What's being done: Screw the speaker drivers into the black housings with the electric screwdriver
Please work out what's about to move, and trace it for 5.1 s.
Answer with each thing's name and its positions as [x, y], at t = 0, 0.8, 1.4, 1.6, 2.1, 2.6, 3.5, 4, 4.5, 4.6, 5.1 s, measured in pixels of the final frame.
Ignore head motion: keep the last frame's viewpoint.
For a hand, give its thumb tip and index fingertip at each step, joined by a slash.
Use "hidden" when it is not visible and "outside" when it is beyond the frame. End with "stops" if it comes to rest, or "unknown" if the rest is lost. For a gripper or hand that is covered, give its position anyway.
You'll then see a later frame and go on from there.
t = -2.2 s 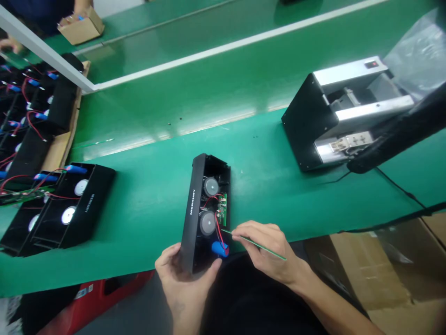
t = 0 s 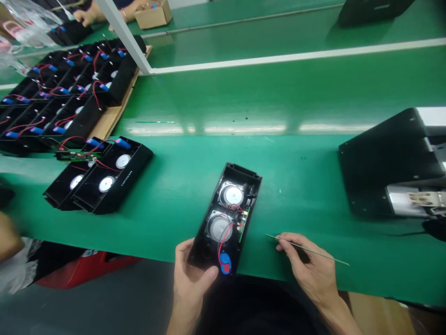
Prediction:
black speaker housing: [226, 220] [235, 221] [228, 218] [246, 216] [255, 232] [252, 199] [236, 191] [224, 165] [252, 197] [300, 248] [324, 247]
thin green stick: [308, 249] [265, 285] [339, 247] [352, 216] outside outside hidden hidden hidden hidden hidden
left hand: [215, 265]/[195, 243] [231, 274]/[200, 248] [221, 258]/[202, 231] [219, 247]/[222, 230] [239, 262]/[249, 236] [237, 222]/[242, 190] [228, 207]/[231, 176] [213, 177]/[213, 152] [231, 194]/[244, 182] [266, 265]/[294, 213] [304, 218]/[340, 183]
right hand: [283, 241]/[279, 240] [254, 262]/[244, 259] [301, 236]/[298, 240] [326, 223]/[334, 224] [309, 220]/[311, 196] [307, 278]/[318, 244] unknown

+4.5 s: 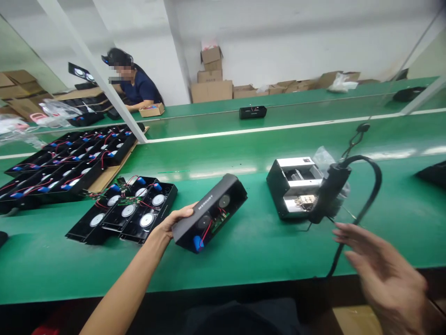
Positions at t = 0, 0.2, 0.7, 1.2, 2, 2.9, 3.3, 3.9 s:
black speaker housing: [210, 213] [231, 233] [261, 242] [283, 298] [306, 300] [290, 287] [279, 285] [279, 285]
left hand: [194, 210]/[206, 206] [211, 243]/[230, 216] [234, 218]/[245, 195] [207, 190]/[206, 181] [207, 194]/[211, 188] stops
right hand: [341, 245]/[345, 223] [296, 255]/[308, 209] [278, 277]/[274, 234] [293, 330]/[315, 306] [307, 332]/[329, 304] [326, 315]/[285, 308] [313, 306]/[276, 305] [308, 304]/[271, 308]

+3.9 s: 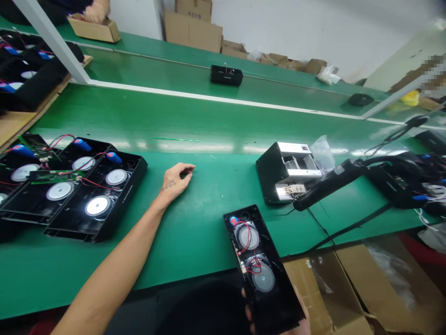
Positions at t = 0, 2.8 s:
black speaker housing: [261, 268] [247, 236]
left hand: [191, 174]/[195, 169] [215, 206]/[224, 192]
right hand: [286, 283]/[252, 290] [291, 257]/[272, 249]

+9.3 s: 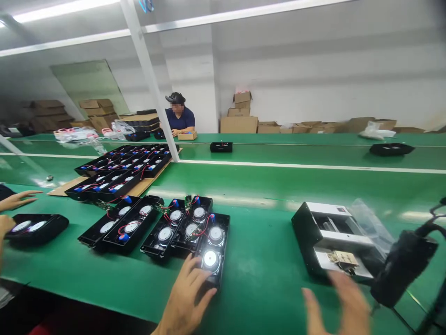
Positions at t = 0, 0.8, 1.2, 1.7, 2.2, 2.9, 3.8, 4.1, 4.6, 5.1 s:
black speaker housing: [212, 249] [279, 281] [279, 276] [276, 277] [272, 278] [269, 262] [264, 261] [263, 261] [264, 263] [264, 265]
left hand: [209, 285]/[214, 272] [253, 296]/[258, 270] [263, 287]/[269, 289] [253, 297]/[266, 280] [257, 297]/[269, 280] [259, 270]/[258, 249] [258, 266]/[258, 248] [257, 265]/[257, 247] [259, 271]/[259, 253] [259, 272]/[257, 255]
right hand: [306, 286]/[333, 269] [321, 281]/[314, 272] [300, 296]/[296, 293] [284, 298]/[278, 304] [287, 310]/[270, 306] [267, 269]/[257, 256] [264, 270]/[259, 259] [264, 268]/[259, 259] [264, 274]/[259, 263] [264, 275]/[260, 263]

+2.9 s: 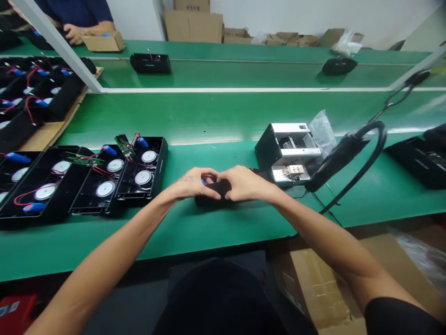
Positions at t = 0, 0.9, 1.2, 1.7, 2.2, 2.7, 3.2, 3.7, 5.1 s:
black speaker housing: [230, 190] [226, 191] [225, 190] [225, 193] [227, 195] [234, 198] [235, 200] [239, 199] [227, 192]
black electric screwdriver: [336, 161] [336, 161] [336, 161] [336, 161] [336, 161] [336, 161] [356, 172] [394, 155] [258, 205]
left hand: [221, 198]/[220, 181] [219, 196]/[220, 180] [219, 195]/[219, 180] [220, 200]/[221, 185] [221, 200]/[219, 187] [219, 214]/[223, 209] [217, 213]/[225, 212] [222, 212]/[228, 211] [224, 211]/[217, 218]
right hand: [228, 196]/[219, 188] [225, 198]/[221, 190] [225, 195]/[221, 189] [225, 201]/[221, 192] [225, 201]/[222, 192] [294, 185]/[322, 166] [323, 168]/[331, 170] [352, 143]/[367, 140] [214, 206]/[223, 202]

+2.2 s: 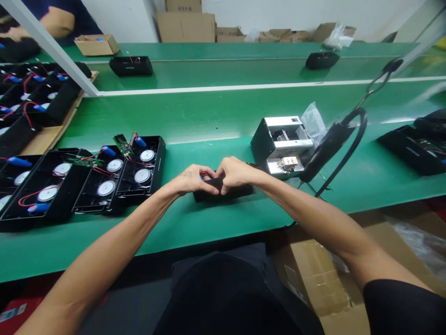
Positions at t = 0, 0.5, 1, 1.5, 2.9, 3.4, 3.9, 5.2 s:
black speaker housing: [223, 187] [230, 191] [232, 192] [235, 191] [223, 184] [231, 191] stops
black electric screwdriver: [325, 153] [325, 153] [344, 160] [374, 139] [251, 192] [373, 139] [351, 176] [350, 170]
left hand: [218, 194]/[217, 181] [217, 207]/[221, 203] [216, 206]/[223, 206] [220, 206]/[226, 204] [222, 204]/[216, 211] [223, 210]/[225, 197] [239, 204]/[231, 205] [208, 212]/[218, 189]
right hand: [223, 195]/[220, 186] [286, 174]/[311, 154] [315, 158]/[322, 160] [337, 130]/[351, 127] [210, 196]/[218, 191] [337, 127]/[351, 129] [300, 174]/[314, 166] [315, 164]/[322, 156]

